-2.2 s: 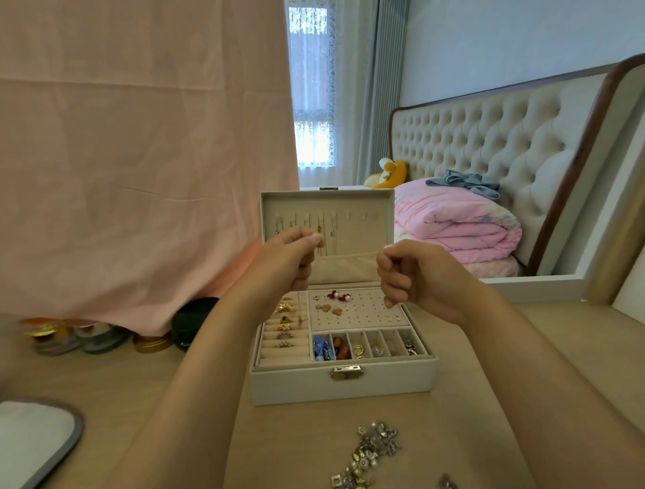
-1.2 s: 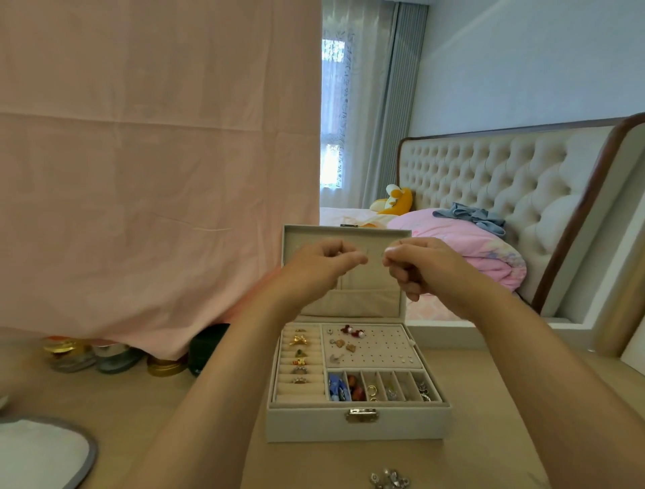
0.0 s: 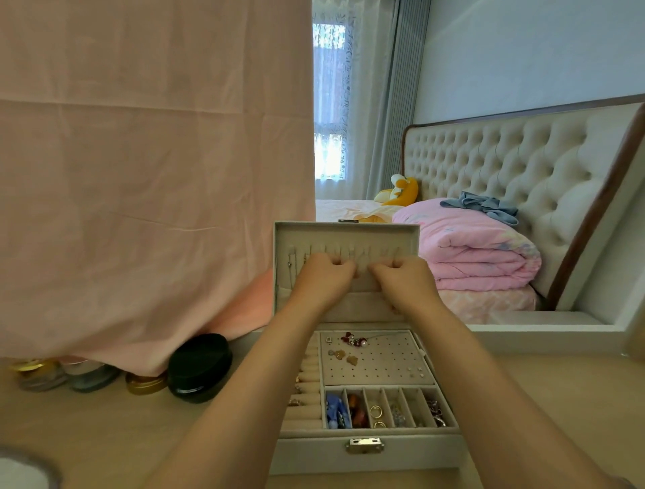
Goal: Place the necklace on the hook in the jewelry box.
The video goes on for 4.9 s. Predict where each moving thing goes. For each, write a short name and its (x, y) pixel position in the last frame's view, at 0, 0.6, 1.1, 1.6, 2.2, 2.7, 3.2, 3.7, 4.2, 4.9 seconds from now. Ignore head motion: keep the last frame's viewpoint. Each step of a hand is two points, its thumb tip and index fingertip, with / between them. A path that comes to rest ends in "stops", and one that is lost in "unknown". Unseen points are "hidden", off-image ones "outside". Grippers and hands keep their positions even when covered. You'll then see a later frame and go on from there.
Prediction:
thin silver chain necklace: (365, 262) (361, 280) (364, 281) (358, 277) (363, 267) stops
silver necklace with pendant: hidden hidden hidden hidden hidden hidden outside outside outside (533, 464)
left hand: (356, 263)/(361, 277) (361, 283)/(363, 288) (364, 288)/(369, 297) (350, 285)/(352, 281) (351, 310)/(342, 288) (352, 303)/(350, 289) (394, 303)/(387, 282) (570, 459)/(566, 444) (557, 486)/(543, 481) (560, 465)/(553, 432)
right hand: (373, 268)/(375, 282) (360, 266)/(353, 276) (369, 277)/(360, 285) (354, 293)/(356, 306) (362, 269)/(366, 281) (363, 290)/(358, 290) (415, 303)/(406, 300) (581, 479)/(577, 472) outside (553, 452)/(548, 462)

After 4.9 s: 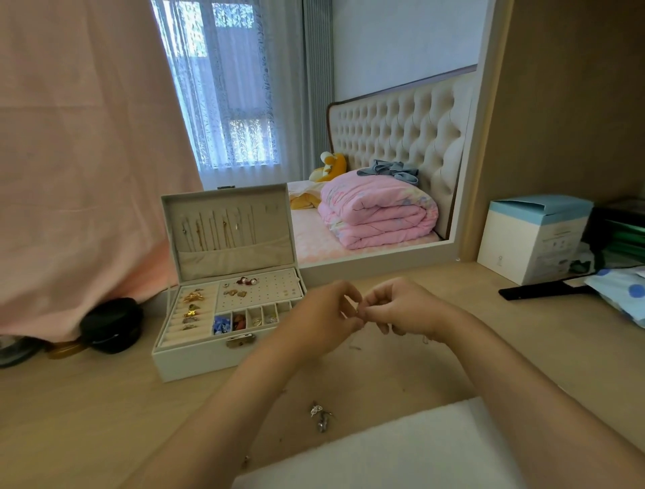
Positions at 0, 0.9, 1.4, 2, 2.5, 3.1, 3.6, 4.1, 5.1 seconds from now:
silver necklace with pendant: (359, 328) (249, 276) (238, 265) (233, 267) (237, 261) (239, 260) (240, 258) (240, 255) (238, 267)
left hand: (364, 319)/(362, 302) (247, 254)/(255, 252) (226, 251)/(234, 249) (231, 259)/(232, 254) (226, 260)/(234, 248) (232, 253)/(233, 257) (230, 245)/(236, 250) (234, 252)/(239, 257) (232, 240)/(238, 237)
right hand: (360, 313)/(358, 319) (257, 255)/(251, 248) (249, 257)/(237, 259) (237, 261)/(233, 261) (238, 255)/(233, 259) (236, 260)/(237, 265) (240, 266)/(236, 273) (235, 252)/(238, 252) (237, 244)/(233, 259)

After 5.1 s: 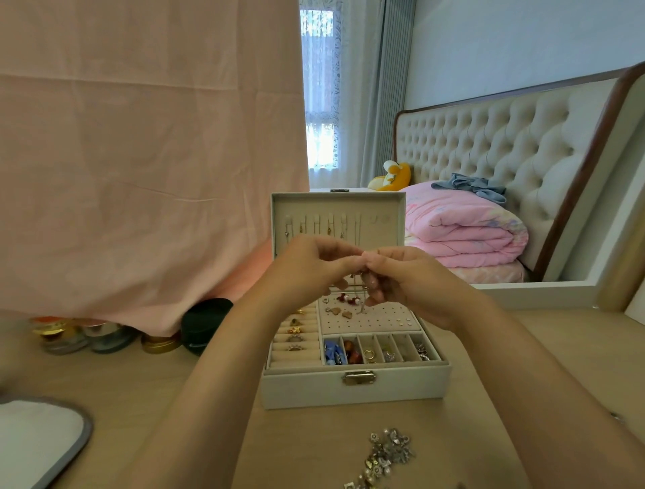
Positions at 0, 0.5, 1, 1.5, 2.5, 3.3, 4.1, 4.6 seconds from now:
silver necklace with pendant: (359, 286) (357, 288) (338, 271) (330, 271) (359, 332) (378, 257) (372, 263) (384, 281)
left hand: (366, 255)/(369, 252) (356, 277)/(359, 280) (337, 256)/(349, 264) (326, 257)/(335, 264) (358, 263)/(367, 271) (359, 209)/(358, 221) (349, 226)/(342, 236) (375, 247)/(383, 255)
right hand: (363, 259)/(359, 277) (360, 267)/(361, 287) (354, 270)/(348, 273) (368, 257)/(372, 273) (371, 242)/(365, 259) (391, 200)/(390, 203) (389, 220)/(387, 229) (372, 241)/(362, 257)

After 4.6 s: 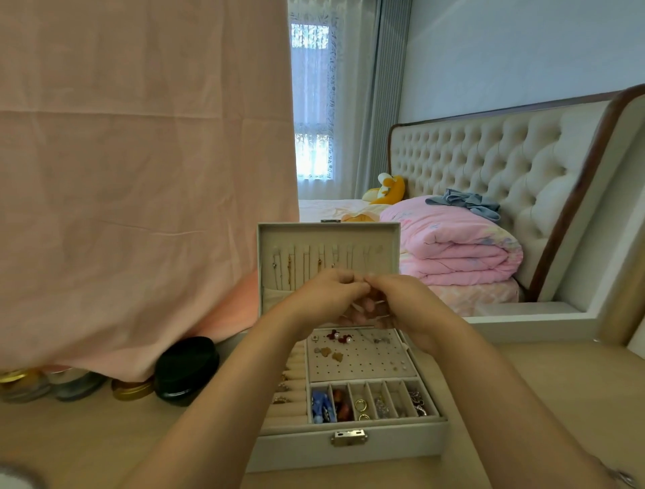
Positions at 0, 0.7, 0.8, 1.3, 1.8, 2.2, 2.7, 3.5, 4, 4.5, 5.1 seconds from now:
silver necklace with pendant: (377, 325) (380, 330) (375, 330) (371, 302) (369, 271) (362, 271) stops
silver necklace with charms: (623, 477) (623, 477) (623, 477) (623, 477) (623, 477) (623, 477) (623, 477) (623, 477) (623, 477) (596, 480) (569, 475)
left hand: (368, 284)/(376, 293) (385, 289)/(386, 300) (382, 290)/(384, 301) (361, 289)/(364, 279) (356, 304)/(349, 291) (357, 303)/(350, 286) (356, 300)/(356, 287) (534, 413)/(529, 397) (579, 452)/(550, 433) (560, 453)/(546, 444) (499, 370)/(515, 375)
right hand: (365, 277)/(354, 294) (383, 278)/(378, 283) (387, 285)/(380, 290) (373, 297)/(374, 308) (374, 245)/(370, 253) (364, 244)/(361, 254) (369, 289)/(357, 287) (556, 428)/(545, 417) (558, 452)/(589, 473) (597, 485)/(594, 473) (511, 377)/(506, 368)

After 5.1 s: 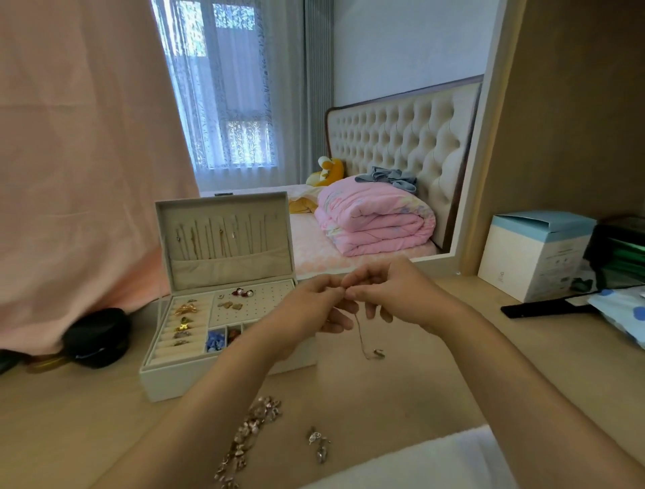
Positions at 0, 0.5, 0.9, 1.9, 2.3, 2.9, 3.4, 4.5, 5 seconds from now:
silver necklace with charms: (368, 343) (266, 271) (248, 277) (246, 299) (252, 298) (254, 291) (262, 289) (257, 285) (270, 252)
left hand: (342, 289)/(356, 292) (263, 264)/(267, 280) (226, 277)/(224, 292) (229, 267)/(221, 288) (210, 243)/(217, 258) (252, 220)/(249, 230) (256, 210)/(255, 228) (259, 252)/(265, 261) (277, 255)/(279, 266)
right hand: (347, 292)/(345, 287) (284, 246)/(278, 240) (296, 267)/(276, 263) (241, 266)/(235, 273) (276, 254)/(268, 260) (266, 224)/(264, 232) (280, 202)/(282, 205) (265, 243)/(258, 248) (278, 243)/(270, 244)

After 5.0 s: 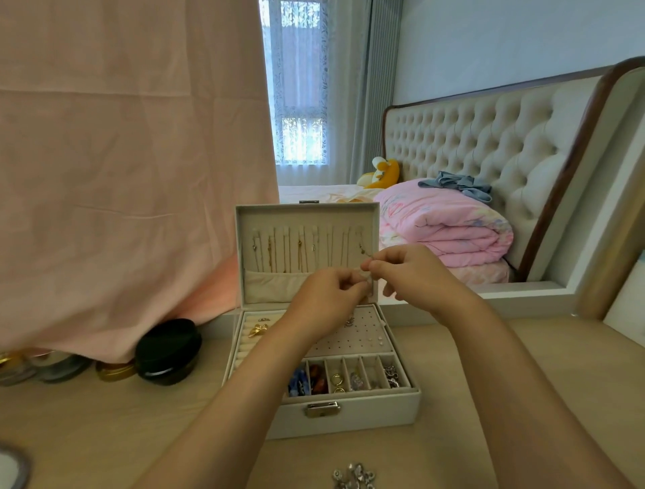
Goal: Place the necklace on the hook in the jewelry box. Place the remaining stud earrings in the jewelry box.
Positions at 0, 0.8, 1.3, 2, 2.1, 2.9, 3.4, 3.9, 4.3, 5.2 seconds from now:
silver necklace with charms: (365, 277) (352, 251) (352, 254) (355, 246) (356, 241) (357, 261) stops
small stud earring: hidden hidden hidden hidden hidden hidden (356, 484) (341, 451) (341, 470) (326, 398)
small stud earring: hidden hidden hidden hidden hidden hidden hidden hidden outside (334, 399)
left hand: (369, 280)/(371, 294) (348, 285)/(343, 262) (348, 282)/(340, 272) (345, 281)/(343, 264) (343, 281)/(343, 260) (348, 465)/(343, 463) outside/(352, 477) (349, 475)/(360, 437) (347, 475)/(341, 464) (320, 390)/(329, 384)
right hand: (371, 265)/(361, 265) (365, 248)/(359, 260) (354, 243)/(349, 240) (355, 274)/(349, 272) (358, 270)/(349, 260) (385, 462)/(355, 453) (366, 485)/(364, 482) (339, 458)/(354, 424) outside/(365, 478) (340, 393)/(330, 387)

